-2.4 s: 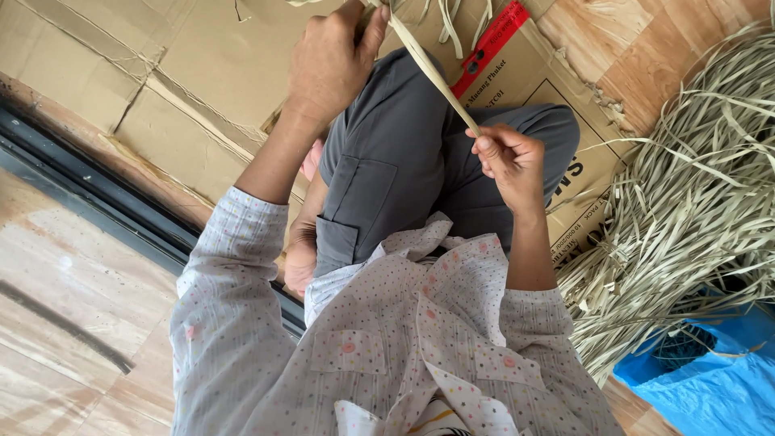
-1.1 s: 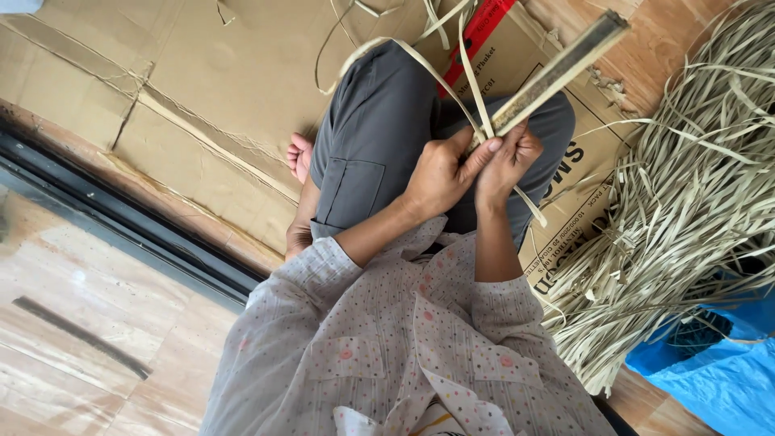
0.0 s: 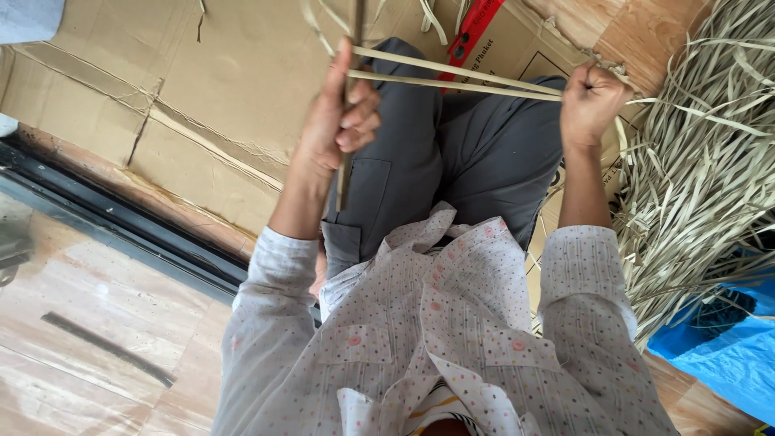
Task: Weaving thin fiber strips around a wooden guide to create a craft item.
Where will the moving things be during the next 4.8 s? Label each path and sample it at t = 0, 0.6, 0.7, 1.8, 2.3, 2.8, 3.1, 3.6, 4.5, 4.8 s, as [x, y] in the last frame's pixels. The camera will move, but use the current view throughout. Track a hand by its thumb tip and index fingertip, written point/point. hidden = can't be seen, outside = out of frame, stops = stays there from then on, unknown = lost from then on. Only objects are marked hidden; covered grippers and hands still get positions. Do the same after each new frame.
flat bamboo stick: [352, 73] [457, 113] [467, 96] [514, 60] [516, 66] [496, 79] [457, 83] [369, 57] [341, 95] [471, 113]
bunch of thin pale fiber strips: [412, 70] [428, 61] [425, 83] [438, 69] [434, 72] [425, 81] [427, 92] [456, 66] [443, 47] [412, 15]
left hand: [336, 50]/[345, 101] [457, 131]/[447, 153] [473, 114]/[464, 138] [512, 96]/[507, 121] [515, 97]/[509, 119] [484, 101]/[473, 148] [445, 92]/[440, 142] [352, 55]/[368, 103] [351, 111]/[333, 121] [464, 126]/[462, 152]
right hand: [589, 61]/[576, 93] [519, 39]/[510, 79] [508, 44]/[501, 91] [547, 39]/[517, 96] [534, 54]/[516, 97] [556, 50]/[545, 97] [588, 53]/[574, 94] [655, 41]/[635, 83] [672, 28]/[665, 53] outside/[596, 40]

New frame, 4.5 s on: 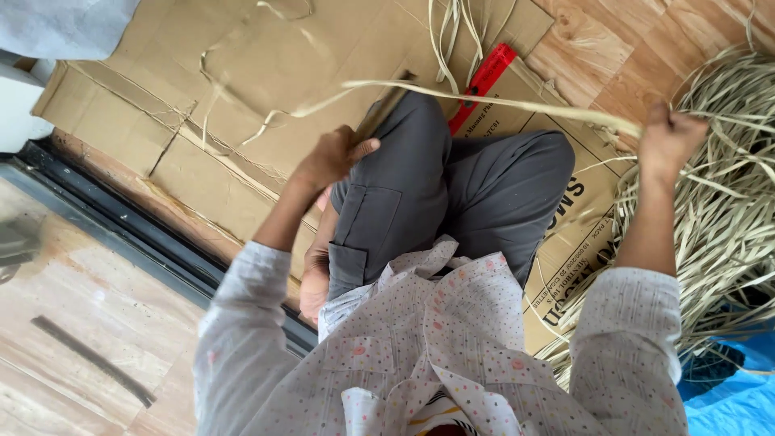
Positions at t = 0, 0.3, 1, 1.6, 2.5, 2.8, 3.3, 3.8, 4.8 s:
flat bamboo stick: [367, 127] [485, 156] [467, 145] [577, 101] [482, 96] [437, 90] [464, 124] [449, 131] [416, 128]
bunch of thin pale fiber strips: [460, 98] [439, 67] [595, 37] [508, 110] [527, 105] [564, 114] [455, 134] [435, 129] [406, 124]
left hand: [375, 141]/[356, 149] [478, 167]/[473, 190] [458, 145]/[463, 168] [568, 121]/[557, 168] [460, 97]/[465, 146] [417, 83]/[422, 133] [458, 140]/[457, 170] [457, 152]/[453, 155] [445, 149]/[434, 129]
right hand: [665, 106]/[658, 127] [612, 64]/[599, 108] outside [602, 81]/[585, 142] outside/[746, 115] unknown

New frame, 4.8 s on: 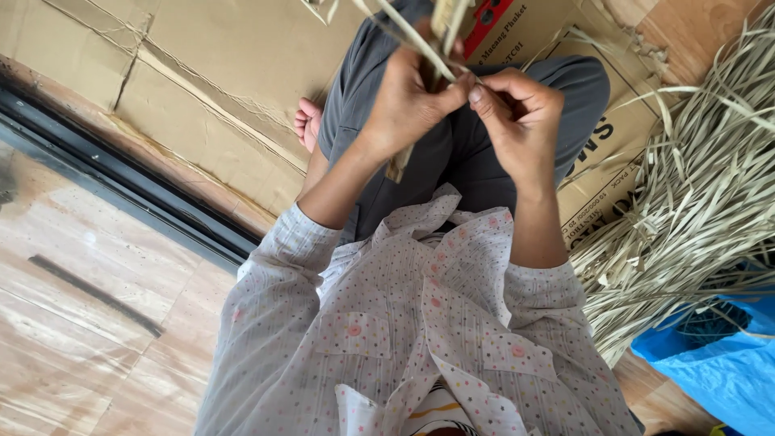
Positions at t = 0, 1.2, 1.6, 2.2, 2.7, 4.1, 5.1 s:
flat bamboo stick: [436, 55] hidden [546, 69] [579, 44] [597, 81] [511, 44] [475, 53]
bunch of thin pale fiber strips: [424, 48] [613, 7] outside [519, 46] [503, 64] [462, 42] [448, 52]
left hand: [472, 83]/[460, 56] outside [524, 114]/[501, 120] [581, 68]/[583, 90] [578, 114]/[576, 122] [511, 67]/[495, 98] [465, 59]/[450, 110]
right hand: [466, 90]/[470, 85] outside/[770, 5] outside/[660, 11] [623, 38]/[602, 98] [632, 23]/[619, 39] [552, 37]/[534, 85] [577, 49]/[578, 92]

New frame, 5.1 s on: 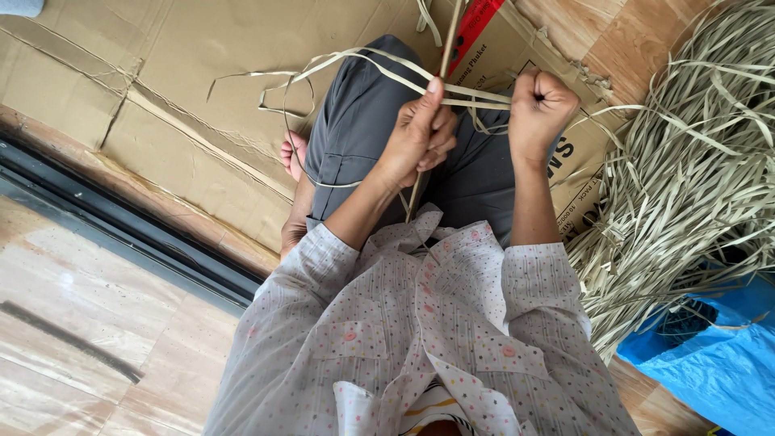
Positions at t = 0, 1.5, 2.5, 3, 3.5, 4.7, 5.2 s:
flat bamboo stick: [441, 79] [415, 88] [329, 11] outside [449, 93] [376, 79] [336, 65]
bunch of thin pale fiber strips: [418, 79] [398, 77] [477, 61] [493, 64] [402, 85] [485, 96] [507, 102]
left hand: [432, 84]/[422, 129] [410, 79]/[406, 126] [309, 12]/[329, 70] outside/[299, 28] [461, 109]/[456, 129] [357, 78]/[370, 130] [311, 57]/[331, 107]
right hand: [532, 74]/[536, 111] [519, 93]/[523, 118] [679, 88]/[667, 122] [704, 143]/[685, 157] [479, 80]/[480, 117] [652, 78]/[633, 106] [697, 118]/[682, 134]

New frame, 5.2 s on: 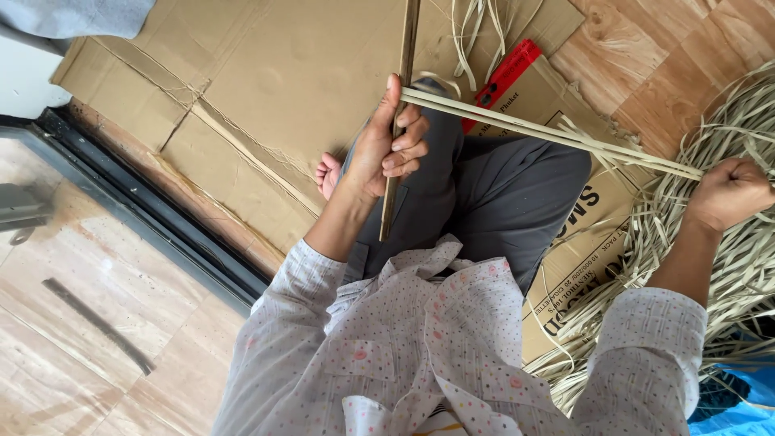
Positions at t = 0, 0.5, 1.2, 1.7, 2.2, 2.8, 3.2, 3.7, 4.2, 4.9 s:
flat bamboo stick: [404, 87] [372, 75] [514, 123] [538, 137] [511, 127] [369, 91] [511, 173] [556, 130] [561, 148] [342, 105]
bunch of thin pale fiber strips: [551, 134] [561, 142] [558, 102] [516, 148] [555, 144] [579, 138] [589, 105] [526, 140] [542, 125] [587, 113]
left hand: [384, 79]/[395, 123] [355, 64]/[359, 109] [509, 147]/[508, 153] [528, 161]/[510, 186] [491, 142]/[473, 176] [356, 58]/[361, 95] [497, 192]/[483, 201] [543, 152]/[518, 178] [531, 173]/[509, 200] [341, 155]/[349, 190]
right hand: [743, 167]/[727, 181] [773, 178]/[763, 194] [538, 111]/[510, 138] [564, 127]/[533, 151] [629, 108]/[596, 137] [699, 134]/[655, 163] [664, 106]/[619, 134] [567, 110]/[547, 124] [580, 88]/[559, 125] [627, 98]/[605, 118]

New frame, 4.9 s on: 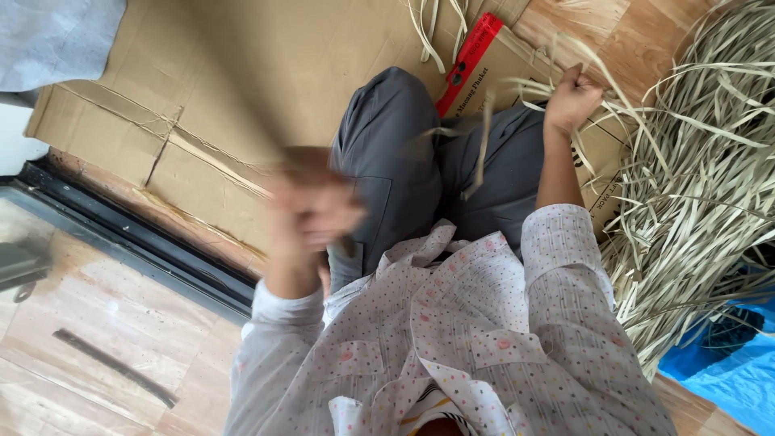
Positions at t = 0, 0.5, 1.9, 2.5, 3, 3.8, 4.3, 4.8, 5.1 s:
flat bamboo stick: [272, 133] [444, 143] [447, 111] [278, 95] [432, 165] [464, 88] [450, 98] [361, 107] [223, 105]
bunch of thin pale fiber strips: [545, 87] [507, 88] [502, 119] [567, 90] [538, 59] [490, 86] [479, 116] [492, 114] [567, 106]
left hand: [281, 182]/[300, 214] [452, 155]/[442, 173] [425, 132]/[416, 183] [257, 112]/[302, 137] [410, 182]/[416, 191] [466, 115]/[451, 143] [433, 115]/[430, 164] [341, 107]/[352, 154] [224, 106]/[258, 148]
right hand: [580, 66]/[563, 89] [544, 51]/[520, 76] [557, 59]/[535, 100] [641, 67]/[621, 99] [592, 38]/[561, 78] [474, 87]/[464, 118] [504, 69]/[497, 107] [584, 81]/[571, 113] [623, 108]/[607, 125]

